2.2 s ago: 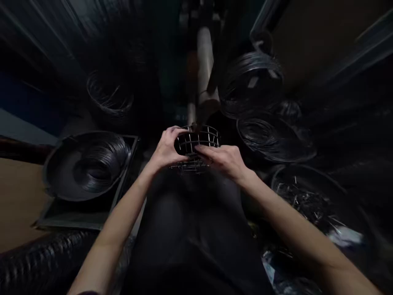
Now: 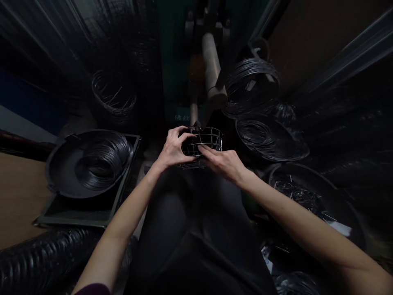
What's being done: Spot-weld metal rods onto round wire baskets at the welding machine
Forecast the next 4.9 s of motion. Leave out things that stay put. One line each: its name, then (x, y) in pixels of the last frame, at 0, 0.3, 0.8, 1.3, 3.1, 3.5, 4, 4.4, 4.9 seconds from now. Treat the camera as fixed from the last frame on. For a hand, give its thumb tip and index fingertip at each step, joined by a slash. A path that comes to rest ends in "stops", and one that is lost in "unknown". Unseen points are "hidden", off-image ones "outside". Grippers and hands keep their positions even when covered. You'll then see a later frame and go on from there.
round wire basket: (200, 147) (201, 147) (199, 147) (197, 142) (200, 145) (206, 153) (202, 153) (202, 146) (200, 144)
short metal rod: hidden hidden hidden hidden hidden (219, 167) (202, 153) (201, 146) (199, 139)
left hand: (194, 158)/(194, 137) (195, 157)/(195, 137) (196, 152)/(195, 132) (196, 143)/(193, 123) (182, 156)/(166, 129) (200, 167)/(201, 144) (194, 165)/(196, 144) (193, 158)/(196, 137) (194, 153)/(194, 131)
right hand: (206, 157)/(198, 147) (209, 156)/(199, 148) (208, 151)/(198, 143) (208, 139)/(207, 138) (275, 187)/(268, 190) (227, 170)/(225, 168) (207, 163)/(200, 155) (206, 155)/(199, 148) (206, 150)/(201, 142)

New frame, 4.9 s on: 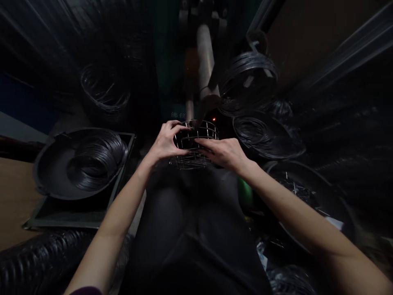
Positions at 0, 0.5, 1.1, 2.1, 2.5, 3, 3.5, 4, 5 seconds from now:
round wire basket: (195, 144) (192, 140) (191, 133) (195, 152) (197, 152) (197, 147) (197, 144) (193, 141) (191, 133)
short metal rod: hidden hidden hidden (203, 167) (195, 151) (195, 147) (195, 143) hidden hidden
left hand: (189, 154)/(189, 132) (189, 142)/(187, 120) (175, 149)/(163, 120) (188, 166)/(189, 145) (190, 165)/(190, 146) (190, 157)/(190, 137) (191, 153)/(189, 133) (191, 143)/(186, 119) (170, 145)/(158, 117)
right hand: (202, 151)/(197, 143) (204, 136)/(204, 135) (238, 171)/(228, 177) (210, 178)/(208, 173) (201, 166)/(194, 151) (202, 156)/(196, 150) (202, 151)/(195, 144) (205, 139)/(203, 138) unknown

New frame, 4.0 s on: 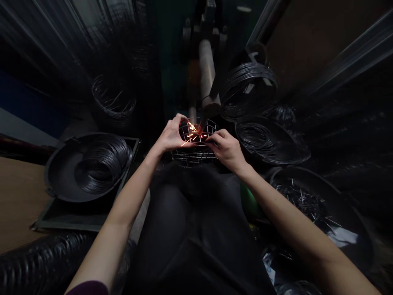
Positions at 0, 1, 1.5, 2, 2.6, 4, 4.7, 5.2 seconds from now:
round wire basket: (195, 144) (194, 136) (186, 127) (184, 127) (186, 127) (197, 154) (196, 150) (196, 142)
left hand: (193, 146)/(188, 122) (173, 147)/(161, 121) (168, 156)/(163, 119) (167, 154)/(162, 118) (172, 153)/(164, 118) (192, 166)/(192, 146) (194, 155)/(191, 135) (193, 143)/(189, 123)

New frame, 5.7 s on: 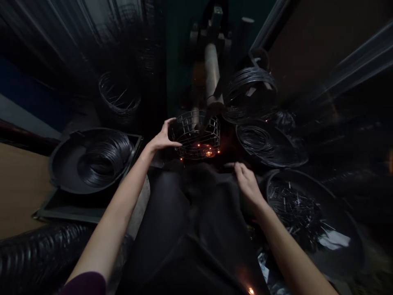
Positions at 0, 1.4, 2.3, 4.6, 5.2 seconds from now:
round wire basket: (195, 137) (200, 147) (196, 143) (88, 284) (93, 276)
left hand: (184, 145)/(176, 117) (192, 157)/(195, 138) (194, 146)/(191, 126) (73, 283)/(76, 278) (114, 281)/(111, 276)

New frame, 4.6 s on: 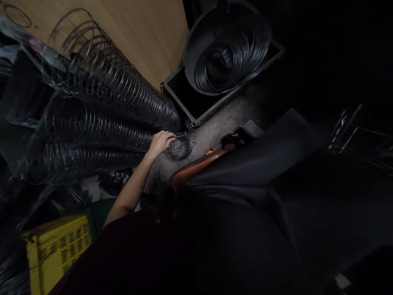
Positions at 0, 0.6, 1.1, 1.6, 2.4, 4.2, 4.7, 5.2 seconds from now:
round wire basket: (180, 146) (176, 145) hidden hidden hidden (195, 145) stops
round wire grid base: hidden hidden (338, 180) (348, 177) (381, 185) outside stops
small wire ring: hidden hidden hidden hidden hidden hidden (218, 60) (218, 26)
left hand: (174, 138)/(175, 138) (183, 158)/(181, 153) (300, 116)/(292, 106) (391, 136)/(360, 130) outside (239, 79)/(235, 74) (229, 76)/(225, 75) (224, 21)/(218, 28)

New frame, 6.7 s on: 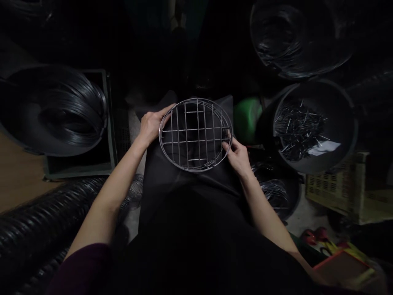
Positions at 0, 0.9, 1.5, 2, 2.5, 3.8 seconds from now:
left hand: (172, 115)/(172, 108) (164, 106)/(168, 100) (178, 117)/(178, 105) (179, 115)/(178, 100) (177, 115)/(179, 106) (184, 106)/(190, 89)
right hand: (223, 144)/(222, 135) (224, 161)/(226, 147) (232, 140)/(230, 129) (232, 140)/(232, 127) (227, 145)/(227, 134) (282, 113)/(283, 116)

